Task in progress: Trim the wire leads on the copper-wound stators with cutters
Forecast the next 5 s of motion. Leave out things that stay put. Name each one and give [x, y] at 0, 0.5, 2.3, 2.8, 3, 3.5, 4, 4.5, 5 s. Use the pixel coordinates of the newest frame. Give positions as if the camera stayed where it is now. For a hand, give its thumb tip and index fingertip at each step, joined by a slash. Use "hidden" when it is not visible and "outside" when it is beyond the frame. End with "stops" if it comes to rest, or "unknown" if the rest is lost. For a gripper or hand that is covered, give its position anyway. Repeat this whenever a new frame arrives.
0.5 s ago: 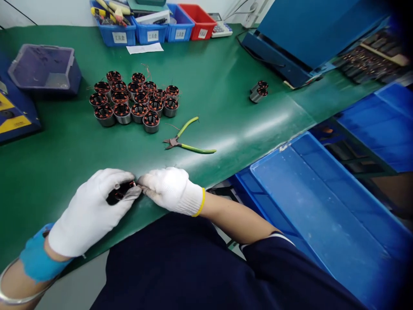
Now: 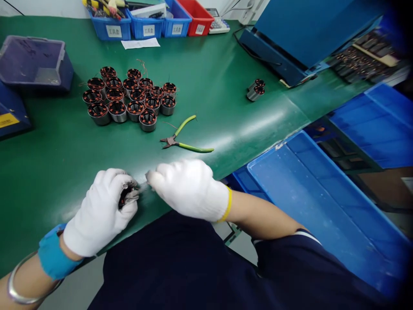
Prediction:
green-handled wire cutters: [174, 141] [174, 141] [174, 141] [174, 141] [174, 141] [174, 143] [173, 144] [184, 147] [178, 140]
copper-wound stator: [128, 195] [127, 193] [137, 216] [131, 203] [133, 202] [108, 182] [104, 175] stops
right hand: [157, 180]/[156, 180] [124, 203]/[140, 195] [150, 217]/[155, 216] [150, 209]/[146, 186] [145, 200]/[148, 192] [196, 159]/[194, 141] [202, 155]/[184, 112] [192, 141]/[180, 118] [203, 141]/[190, 125]

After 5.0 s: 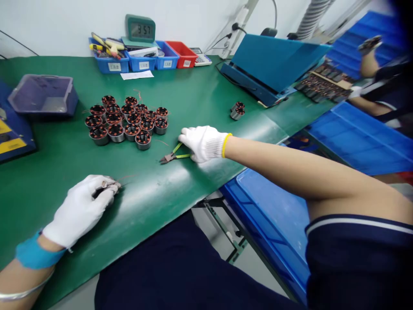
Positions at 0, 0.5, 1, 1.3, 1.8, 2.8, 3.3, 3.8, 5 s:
green-handled wire cutters: [172, 156] [170, 154] [185, 145] [137, 193] [127, 194] [131, 205] [129, 205] [125, 203] [140, 181]
copper-wound stator: [103, 191] [108, 189] [112, 193] [110, 189] [111, 189] [98, 206] [96, 206] [104, 203] [86, 210]
left hand: [115, 188]/[117, 190] [114, 189]/[118, 190] [117, 184]/[118, 194] [118, 185]/[121, 186] [117, 187]/[122, 188] [116, 213]/[122, 177] [115, 208]/[115, 198] [116, 205]/[117, 192] [62, 158]/[76, 157]
right hand: [195, 157]/[183, 143] [196, 169]/[180, 144] [181, 161]/[176, 139] [147, 219]/[135, 205] [134, 226]/[137, 211] [140, 223]/[129, 213] [134, 229]/[129, 215] [131, 228]/[129, 217] [93, 224]/[91, 206]

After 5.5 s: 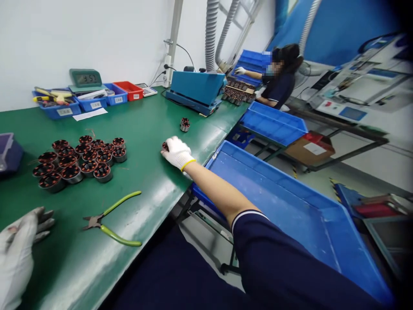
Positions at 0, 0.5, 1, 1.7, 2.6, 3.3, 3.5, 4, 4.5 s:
copper-wound stator: [166, 147] [182, 133] stops
copper-wound stator: [103, 173] [103, 173] [104, 175] [71, 259] [74, 259] [70, 260] [70, 260] [72, 264] [73, 259]
right hand: [159, 154]/[163, 146] [30, 280]/[62, 261] [135, 219]/[138, 214] [110, 233]/[110, 204] [78, 234]/[83, 227] [84, 261]/[82, 224] [86, 259]/[85, 242] [101, 243]/[105, 237] [80, 259]/[87, 239]

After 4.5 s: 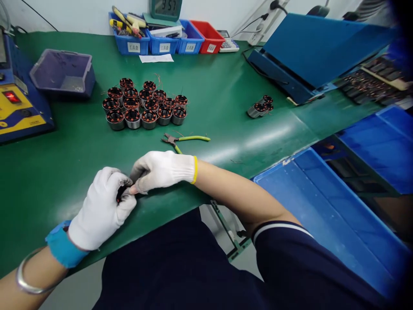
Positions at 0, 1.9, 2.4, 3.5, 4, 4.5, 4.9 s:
green-handled wire cutters: [173, 141] [173, 141] [173, 141] [174, 146] [141, 182] [136, 180] [142, 172]
copper-wound stator: [123, 193] [132, 231] [126, 213] [108, 179] [107, 179] [110, 179] [103, 189]
left hand: [130, 189]/[128, 187] [117, 229]/[127, 189] [131, 217]/[127, 191] [118, 177]/[120, 175] [121, 172]/[122, 174] [122, 174]/[124, 177] [78, 154]/[91, 150]
right hand: [129, 196]/[134, 181] [145, 234]/[156, 233] [142, 223]/[139, 203] [190, 151]/[188, 141] [151, 213]/[136, 194] [142, 209]/[140, 197] [147, 190]/[152, 168]

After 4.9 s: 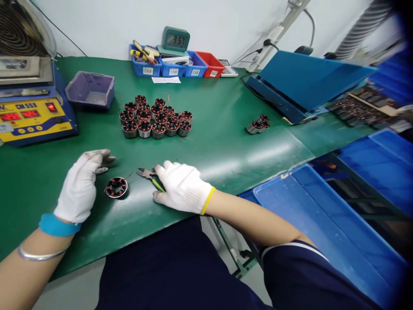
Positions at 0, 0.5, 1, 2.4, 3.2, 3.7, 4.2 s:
copper-wound stator: [117, 188] [175, 149] [243, 120] stops
copper-wound stator: [184, 128] [184, 128] [184, 126] [135, 196] [138, 198] [137, 201] [136, 203]
left hand: [102, 155]/[110, 153] [107, 158]/[107, 151] [123, 158]/[117, 152] [145, 201]/[132, 162] [144, 205]/[137, 164] [141, 208]/[140, 171] [147, 210]/[147, 188]
right hand: [155, 192]/[160, 173] [169, 156]/[171, 144] [181, 133]/[183, 124] [141, 184]/[145, 179] [150, 190]/[155, 188] [152, 207]/[156, 182] [147, 204]/[147, 200]

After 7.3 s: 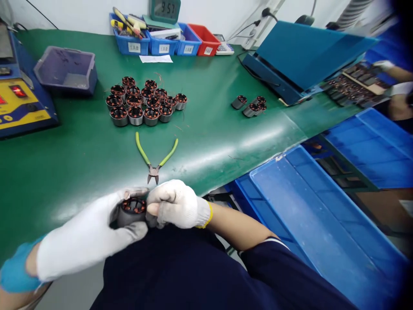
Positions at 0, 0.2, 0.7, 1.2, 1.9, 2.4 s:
green-handled wire cutters: [154, 170] [154, 170] [142, 172] [148, 170] [141, 172] [130, 175]
copper-wound stator: [132, 211] [127, 199] [111, 183] [99, 176] stops
right hand: [139, 220]/[151, 221] [150, 198]/[159, 209] [157, 179]/[156, 171] [176, 177]/[159, 149] [153, 195]/[136, 175] [133, 205]/[133, 190]

